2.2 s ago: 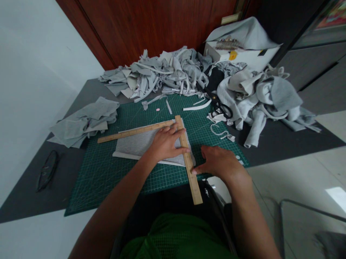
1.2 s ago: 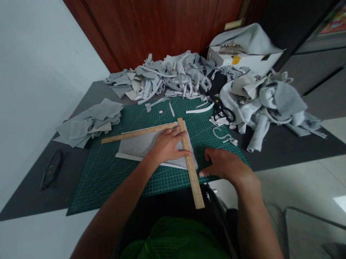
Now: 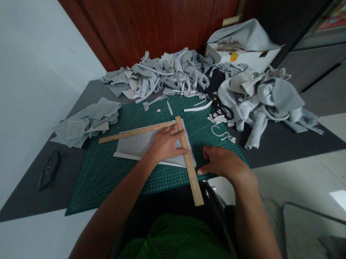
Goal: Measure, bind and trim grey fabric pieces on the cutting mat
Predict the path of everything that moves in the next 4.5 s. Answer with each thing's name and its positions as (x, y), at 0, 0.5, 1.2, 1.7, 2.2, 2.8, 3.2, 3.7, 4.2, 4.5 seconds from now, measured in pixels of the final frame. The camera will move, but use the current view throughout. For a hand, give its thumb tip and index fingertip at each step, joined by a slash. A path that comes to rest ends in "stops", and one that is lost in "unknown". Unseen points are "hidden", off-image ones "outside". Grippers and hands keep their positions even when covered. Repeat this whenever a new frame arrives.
blue tailor's chalk: hidden hidden hidden hidden hidden (207, 157) (198, 116) (187, 110) (184, 115) (183, 116)
right hand: (202, 170)/(206, 161) (200, 171)/(206, 161) (197, 171)/(205, 160) (198, 171)/(205, 160) (199, 172)/(205, 160) (203, 162)/(198, 159) (191, 121)/(192, 116) (183, 111)/(186, 109) (180, 116)/(183, 118) (182, 117)/(182, 118)

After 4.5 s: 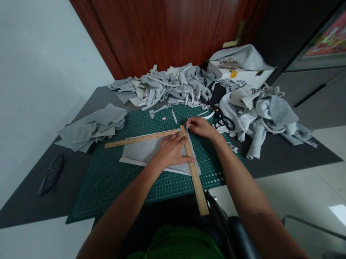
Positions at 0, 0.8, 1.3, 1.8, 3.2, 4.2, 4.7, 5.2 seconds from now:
blue tailor's chalk: (188, 125) (188, 127) (187, 127) (188, 127) (185, 132) (190, 133) stops
left hand: (195, 161)/(188, 138) (195, 162)/(188, 138) (195, 161)/(188, 138) (194, 161)/(188, 138) (195, 163)/(188, 140) (183, 179)/(162, 157) (173, 206)/(149, 179) (163, 210)/(142, 186)
right hand: (187, 126)/(187, 127) (187, 128)/(186, 127) (188, 127)/(186, 128) (188, 128)/(187, 128) (181, 133)/(184, 134) (184, 137)/(184, 136) stops

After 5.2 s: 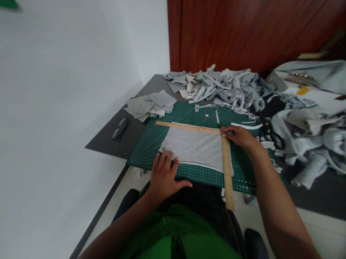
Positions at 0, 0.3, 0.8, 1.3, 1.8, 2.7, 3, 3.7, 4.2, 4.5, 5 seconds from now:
blue tailor's chalk: (230, 133) (230, 133) (229, 131) (232, 130) (234, 126) (230, 128) (230, 127) (231, 133) (229, 140) (232, 148) (235, 169)
left hand: (193, 185)/(178, 160) (206, 191)/(198, 157) (227, 167)/(219, 159) (227, 163)/(227, 146) stops
right hand: (223, 135)/(221, 134) (223, 134)/(220, 133) (222, 134)/(219, 131) (224, 132)/(223, 130) (228, 125)/(230, 124) (227, 127)/(226, 127) (226, 127)/(226, 127) (227, 133)/(227, 133) (228, 141)/(227, 141) (230, 148)/(229, 150) (233, 169)/(233, 172)

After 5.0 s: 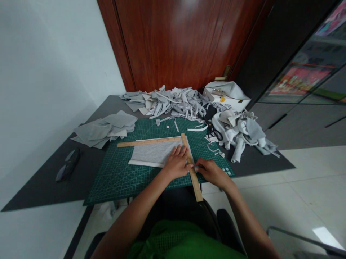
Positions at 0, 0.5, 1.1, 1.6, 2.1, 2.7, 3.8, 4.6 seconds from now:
wide wooden ruler: (191, 165) (191, 165) (191, 167) (191, 166) (201, 160) (203, 154) stops
blue tailor's chalk: (196, 168) (204, 153) (199, 128) stops
black scissors: (214, 132) (214, 132) (214, 132) (214, 132) (214, 132) (213, 131) (213, 124) (219, 211)
left hand: (192, 165)/(188, 150) (192, 165)/(189, 150) (192, 167)/(189, 151) (187, 166)/(182, 155) (187, 175)/(184, 160) (187, 190)/(192, 180) (187, 184)/(193, 179) (190, 178)/(192, 181)
right hand: (197, 168)/(197, 171) (206, 152)/(204, 151) (202, 129)/(199, 127) (179, 143)/(182, 134) (187, 140)/(187, 130) (216, 134)/(217, 132) (213, 119)/(215, 124) (220, 233)/(213, 202)

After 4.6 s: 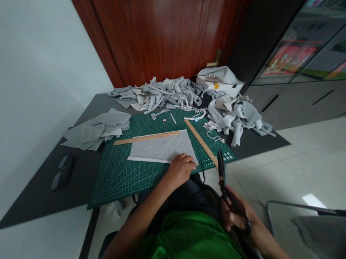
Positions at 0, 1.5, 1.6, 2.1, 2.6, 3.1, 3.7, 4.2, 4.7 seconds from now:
black scissors: (226, 193) (211, 194) (212, 194) (214, 196) (215, 194) (215, 196) (215, 197) (214, 196) (214, 193)
right hand: (229, 212)/(218, 186) (212, 205)/(206, 192) (213, 205)/(206, 193) (213, 205)/(207, 193) (215, 207)/(209, 196) (215, 209)/(210, 196) (215, 211)/(210, 196) (216, 211)/(210, 196) (217, 206)/(213, 196)

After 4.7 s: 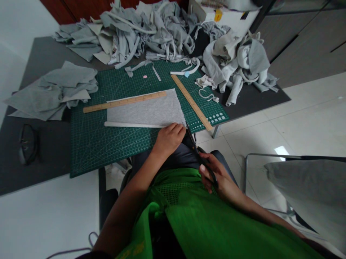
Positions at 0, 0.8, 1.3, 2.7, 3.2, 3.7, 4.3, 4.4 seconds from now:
black scissors: (198, 155) (194, 149) (193, 149) (190, 138) (189, 139) (189, 133) (186, 132) (186, 132)
right hand: (200, 166)/(198, 157) (193, 159)/(192, 149) (192, 161)/(191, 149) (187, 146)/(189, 140) (186, 149)/(188, 140) (187, 139)/(192, 136) (183, 136)/(188, 134) (184, 136)/(188, 134)

